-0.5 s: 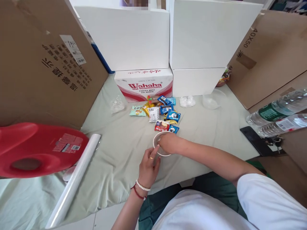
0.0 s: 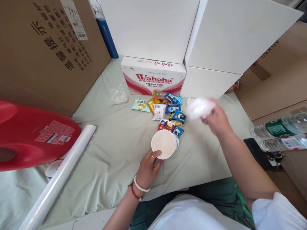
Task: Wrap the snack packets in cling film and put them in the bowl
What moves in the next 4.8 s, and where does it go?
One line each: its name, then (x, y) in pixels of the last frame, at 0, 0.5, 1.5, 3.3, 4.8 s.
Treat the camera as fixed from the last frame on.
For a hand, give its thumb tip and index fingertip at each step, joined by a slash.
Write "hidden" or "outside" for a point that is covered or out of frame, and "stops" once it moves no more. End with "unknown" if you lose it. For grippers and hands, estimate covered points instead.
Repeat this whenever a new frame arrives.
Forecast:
white paper cup: (165, 144) (163, 145) (221, 140) hidden hidden
crumpled wad of cling film: (200, 109) (197, 104) (194, 96) stops
clear cling film sheet: (118, 96) (118, 96) (121, 101) (185, 132) (195, 150)
left hand: (159, 158)/(161, 153) (159, 161)/(160, 158) (125, 101)/(123, 106) (186, 138)/(184, 144) (189, 141)/(182, 143)

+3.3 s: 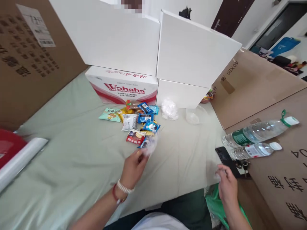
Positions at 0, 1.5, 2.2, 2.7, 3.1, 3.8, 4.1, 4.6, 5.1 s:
clear cling film sheet: (150, 145) (156, 166) (160, 166) (157, 161) (161, 158) (165, 166) (169, 161) (163, 162) (160, 167)
left hand: (150, 151)/(148, 158) (151, 155)/(149, 156) (155, 159)/(152, 156) (155, 158)/(146, 161) (148, 152)/(138, 159) (158, 167)/(154, 170) (165, 171)/(162, 173) (157, 168)/(158, 170) (153, 168)/(154, 171)

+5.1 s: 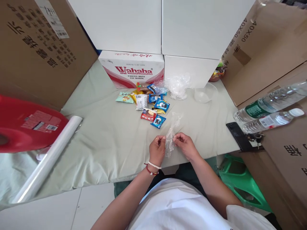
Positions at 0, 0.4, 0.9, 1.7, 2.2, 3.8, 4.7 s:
clear cling film sheet: (171, 134) (170, 138) (164, 140) (170, 144) (173, 148) (172, 145) (161, 141)
left hand: (165, 137)/(166, 140) (153, 135)/(153, 138) (147, 140)/(147, 148) (161, 130)/(157, 130) (160, 132)/(158, 138) (149, 152)/(155, 156) (141, 132)/(140, 127)
right hand: (172, 139)/(175, 140) (187, 138)/(189, 140) (175, 127)/(176, 128) (183, 132)/(184, 135) (176, 133)/(175, 132) (176, 131)/(177, 135) (174, 124)/(175, 128)

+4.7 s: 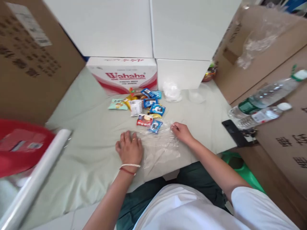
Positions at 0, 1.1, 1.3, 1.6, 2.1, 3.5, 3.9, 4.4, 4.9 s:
clear cling film sheet: (161, 146) (168, 147) (167, 148) (169, 149) (168, 150) (166, 160) (167, 159) (167, 157) (166, 154)
red and white snack packet: (144, 120) (144, 120) (144, 120) (144, 120) (144, 120) (162, 150) stops
blue cookie packet: (157, 109) (157, 109) (157, 109) (157, 109) (158, 108) (167, 111) stops
left hand: (140, 138)/(138, 132) (155, 151)/(155, 140) (153, 152)/(150, 140) (152, 153)/(147, 140) (152, 158)/(147, 144) (152, 158)/(144, 144) unknown
right hand: (173, 126)/(174, 130) (177, 138)/(171, 129) (180, 163)/(171, 153) (196, 164)/(187, 157) (162, 111)/(163, 105) (167, 156)/(160, 145) (166, 160)/(163, 144) (179, 136)/(175, 129) (187, 174)/(181, 165)

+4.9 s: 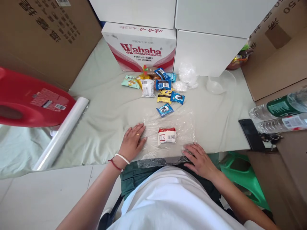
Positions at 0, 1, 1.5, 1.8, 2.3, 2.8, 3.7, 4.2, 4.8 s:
clear cling film sheet: (169, 141) (167, 131) (166, 134) (163, 131) (173, 134) (171, 133) (158, 130) hidden hidden
red and white snack packet: (167, 136) (167, 136) (166, 134) (161, 131) (162, 131) (164, 130) (158, 131) hidden hidden
left hand: (145, 137)/(146, 127) (125, 124)/(126, 120) (158, 137)/(163, 132) (140, 130)/(145, 127) (162, 133)/(160, 132) (164, 141)/(171, 133) (126, 144)/(130, 142) (132, 143)/(135, 140) (131, 144)/(134, 141)
right hand: (186, 163)/(182, 154) (188, 117)/(187, 112) (166, 125)/(161, 124) (167, 142)/(155, 135) (164, 142)/(157, 138) (184, 135)/(184, 130) (148, 140)/(150, 131) unknown

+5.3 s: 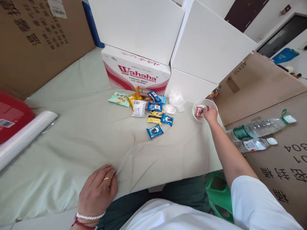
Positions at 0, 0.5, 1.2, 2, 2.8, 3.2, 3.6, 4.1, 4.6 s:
clear cling film sheet: (200, 112) (192, 109) stops
red and white snack packet: (200, 112) (192, 109) stops
clear plastic bowl: (204, 111) (196, 110) stops
clear cling film sheet: hidden hidden hidden (182, 116) (173, 146) (164, 141) (165, 142) (166, 141) (165, 153)
left hand: (114, 174)/(118, 171) (114, 172)/(119, 170) (114, 172)/(118, 170) (127, 160)/(131, 153) (166, 146)/(166, 141) (154, 132)/(151, 140) (155, 132)/(152, 142) (149, 134)/(149, 137) (147, 153)/(151, 153)
right hand: (207, 107)/(205, 106) (201, 116)/(198, 110) (196, 116)/(194, 114) (191, 118)/(192, 116) (187, 135)/(189, 136) (171, 139)/(178, 132) (191, 141)/(193, 138) (184, 159)/(177, 155) (174, 145)/(179, 134)

